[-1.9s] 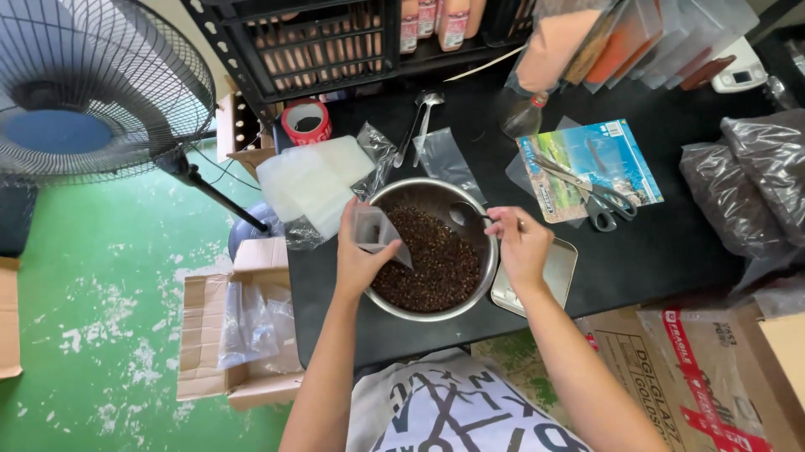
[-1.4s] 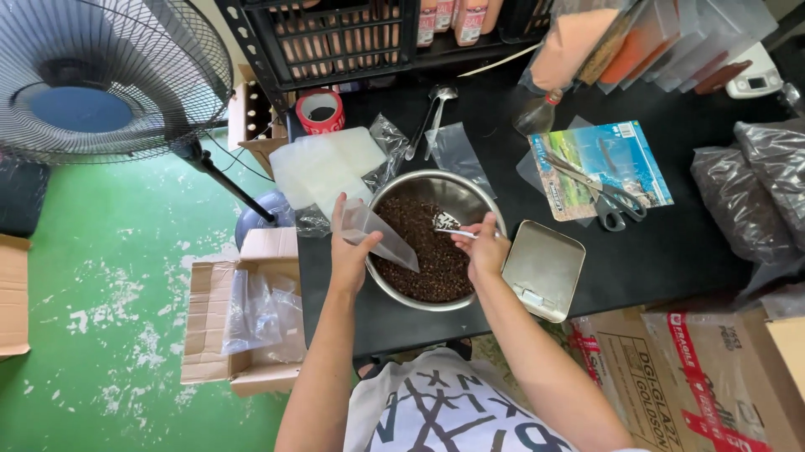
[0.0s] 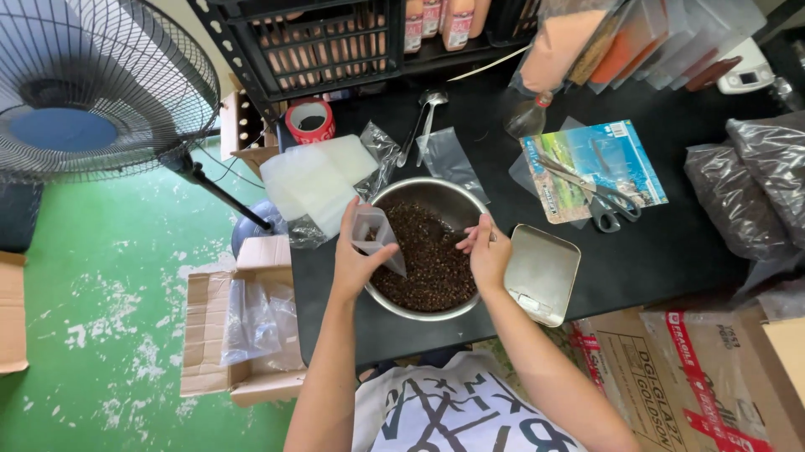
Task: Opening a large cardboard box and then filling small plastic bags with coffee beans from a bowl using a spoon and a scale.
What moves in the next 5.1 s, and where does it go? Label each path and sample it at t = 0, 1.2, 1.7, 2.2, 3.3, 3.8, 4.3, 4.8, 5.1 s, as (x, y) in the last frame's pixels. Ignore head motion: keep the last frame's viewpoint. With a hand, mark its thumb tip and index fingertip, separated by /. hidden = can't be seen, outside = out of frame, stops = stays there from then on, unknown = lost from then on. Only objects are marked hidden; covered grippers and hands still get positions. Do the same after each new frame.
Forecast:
metal spoon: (463, 235) (516, 242) (671, 318) (686, 319) hidden (644, 339) (645, 325) (564, 280) (463, 283)
small frosted zip pouch: (377, 237) (445, 234) (566, 254) (565, 259) (583, 263) (612, 290) (592, 269) (585, 264) (585, 264)
left hand: (403, 245)/(356, 196) (462, 256)/(440, 197) (581, 278)/(585, 218) (565, 297)/(541, 207) (587, 292)/(588, 225) (589, 311)/(627, 259) (580, 298)/(590, 226) (538, 280)/(526, 228) (443, 252)/(442, 235)
right hand: (487, 215)/(469, 241) (550, 253)/(525, 271) (744, 341)/(685, 355) (763, 353)/(696, 359) (584, 302)/(583, 316) (725, 381)/(685, 381) (745, 385)/(697, 381) (625, 338)/(579, 341) (480, 302)/(469, 311)

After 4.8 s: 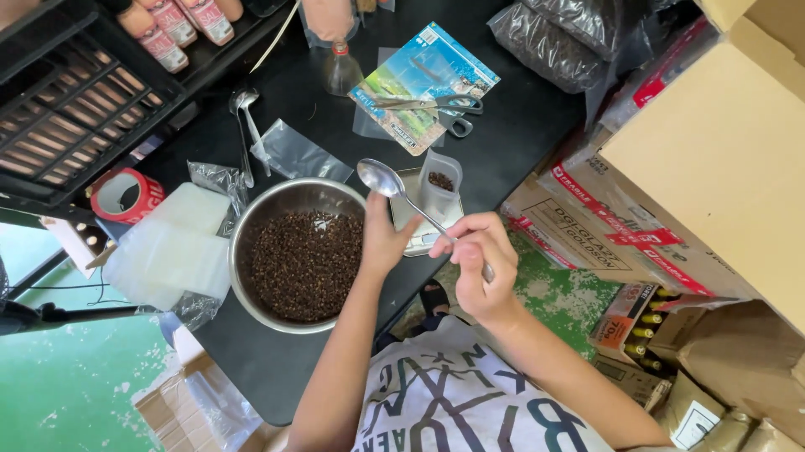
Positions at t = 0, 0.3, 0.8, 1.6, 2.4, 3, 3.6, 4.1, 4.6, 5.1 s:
metal spoon: (421, 213) (361, 260) (359, 261) (329, 255) stops
small frosted zip pouch: (439, 185) (439, 185) (439, 185) (431, 223) (451, 180) (490, 141) stops
small frosted zip pouch: hidden hidden hidden hidden hidden hidden hidden (230, 250) (178, 250) (254, 216)
left hand: (424, 216)/(388, 176) (333, 241)/(323, 225) (334, 262)/(325, 251) (435, 194)/(437, 189) (440, 147)/(438, 141) (427, 161)/(431, 158) (203, 251)/(207, 251) (243, 271)/(241, 264) (206, 259)/(200, 254) (285, 245)/(283, 253)
right hand: (473, 245)/(451, 265) (372, 274)/(371, 286) (374, 270)/(378, 283) (427, 180)/(431, 190) (488, 177)/(486, 176) (499, 160)/(506, 156) (308, 290)/(295, 272) (303, 329)/(280, 309) (274, 307)/(267, 279) (296, 228)/(294, 239)

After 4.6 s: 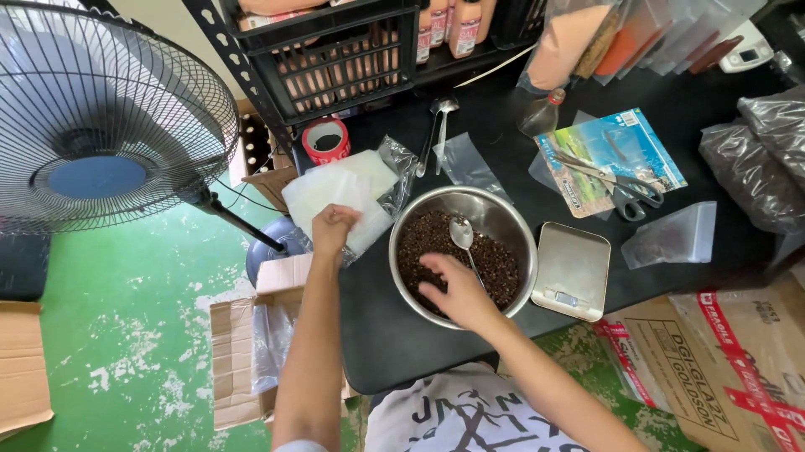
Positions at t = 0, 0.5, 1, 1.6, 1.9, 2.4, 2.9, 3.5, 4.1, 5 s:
metal spoon: (470, 259) (470, 259) (470, 259) (470, 259) (470, 259) (470, 259) (470, 259) (470, 259) (477, 245) (470, 225)
small frosted zip pouch: (342, 201) (429, 203) (468, 216) (461, 217) (475, 217) (471, 227) (472, 225) (431, 246) (414, 268) (395, 240)
left hand: (357, 219)/(354, 213) (446, 239)/(444, 244) (454, 223)/(452, 222) (429, 215)/(415, 202) (417, 226)/(418, 220) (418, 225)/(426, 222) (427, 220)/(426, 222) (482, 260)/(489, 209) (396, 234)/(373, 232) (377, 208)/(356, 205)
right hand: (420, 286)/(421, 260) (450, 229)/(442, 237) (466, 225)/(489, 213) (491, 235)/(490, 209) (510, 235)/(510, 204) (509, 242)/(508, 212) (500, 242)/(500, 215) (478, 238)/(476, 230) (494, 255)/(491, 255) (507, 204)/(504, 208)

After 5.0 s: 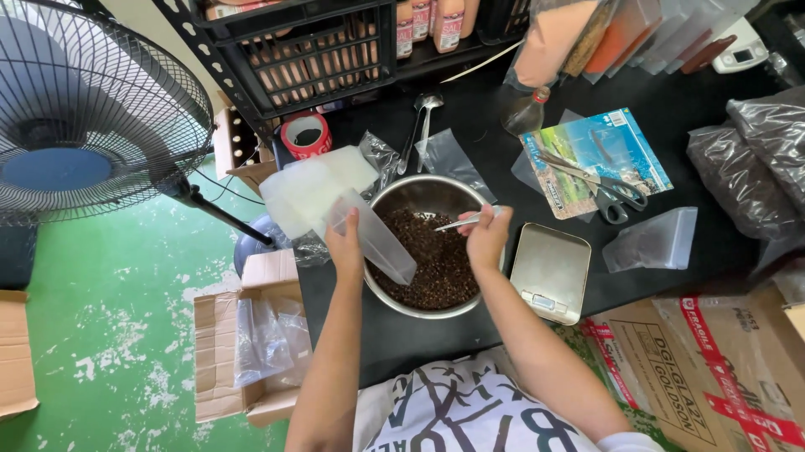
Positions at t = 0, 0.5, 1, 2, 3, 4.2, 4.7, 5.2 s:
metal spoon: (453, 225) (484, 204) (507, 203) (458, 243) (492, 194) (482, 216) (481, 211) (455, 228)
small frosted zip pouch: (374, 239) (378, 215) (433, 223) (380, 232) (421, 224) (377, 223) (423, 221) (376, 231)
left hand: (355, 206)/(336, 202) (403, 209)/(352, 178) (458, 245)/(426, 207) (404, 237)/(355, 210) (447, 241)/(413, 208) (405, 224)/(357, 202) (447, 243)/(413, 207) (398, 233)/(354, 196)
right hand: (490, 205)/(487, 208) (534, 171)/(532, 169) (537, 165)/(532, 171) (490, 215)/(489, 218) (530, 140)/(527, 143) (525, 176)/(524, 176) (488, 169)/(483, 174) (480, 205)/(476, 210)

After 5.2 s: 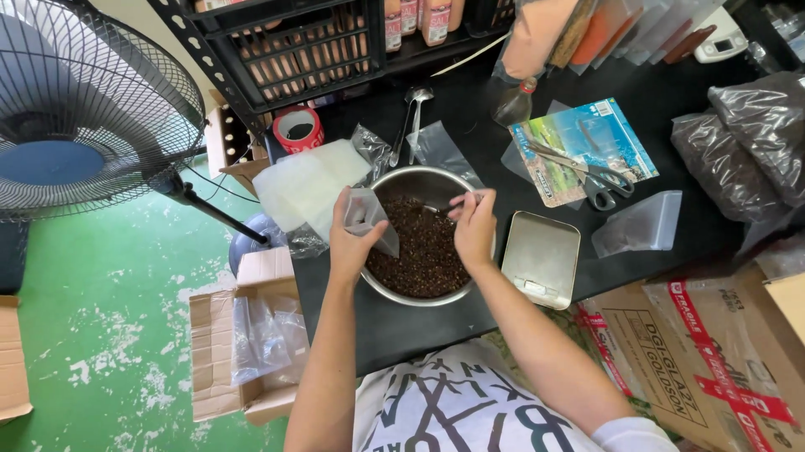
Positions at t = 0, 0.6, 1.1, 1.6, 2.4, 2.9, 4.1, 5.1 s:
metal spoon: (447, 210) (496, 187) (541, 189) (684, 247) (446, 250) (459, 254) (446, 252) (446, 252)
small frosted zip pouch: (370, 220) (386, 214) (467, 199) (563, 244) (563, 245) (563, 245) (600, 246) (639, 225)
left hand: (392, 221)/(348, 186) (417, 221)/(365, 176) (485, 226)/(453, 165) (582, 274)/(563, 204) (406, 250)/(397, 235) (454, 218)/(456, 211) (598, 216)/(603, 218) (625, 200)/(633, 201)
right hand: (472, 193)/(469, 198) (556, 160)/(556, 161) (570, 198)/(566, 193) (730, 253)/(725, 252) (460, 256)/(449, 257) (490, 266)/(484, 268) (629, 236)/(624, 240) (668, 217)/(656, 218)

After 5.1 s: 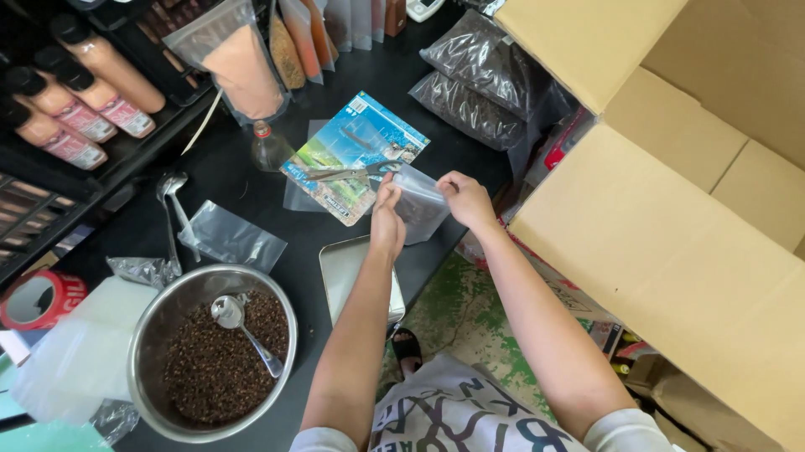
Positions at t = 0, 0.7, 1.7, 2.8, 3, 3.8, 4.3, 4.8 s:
small frosted zip pouch: hidden hidden (182, 331) (170, 303) (194, 289) (203, 326) (207, 318) (216, 313)
left hand: (398, 189)/(403, 186) (303, 212)/(309, 197) (190, 352)/(189, 351) (194, 343)/(187, 363) (205, 330)/(207, 348) (211, 345)/(187, 319) (179, 319)/(166, 320) (175, 331)/(182, 324)
right hand: (442, 183)/(436, 187) (317, 242)/(312, 234) (198, 388)/(200, 382) (216, 307)/(216, 311) (247, 297)/(244, 305) (231, 334)/(199, 343) (222, 348)/(210, 321) (224, 339)/(220, 306)

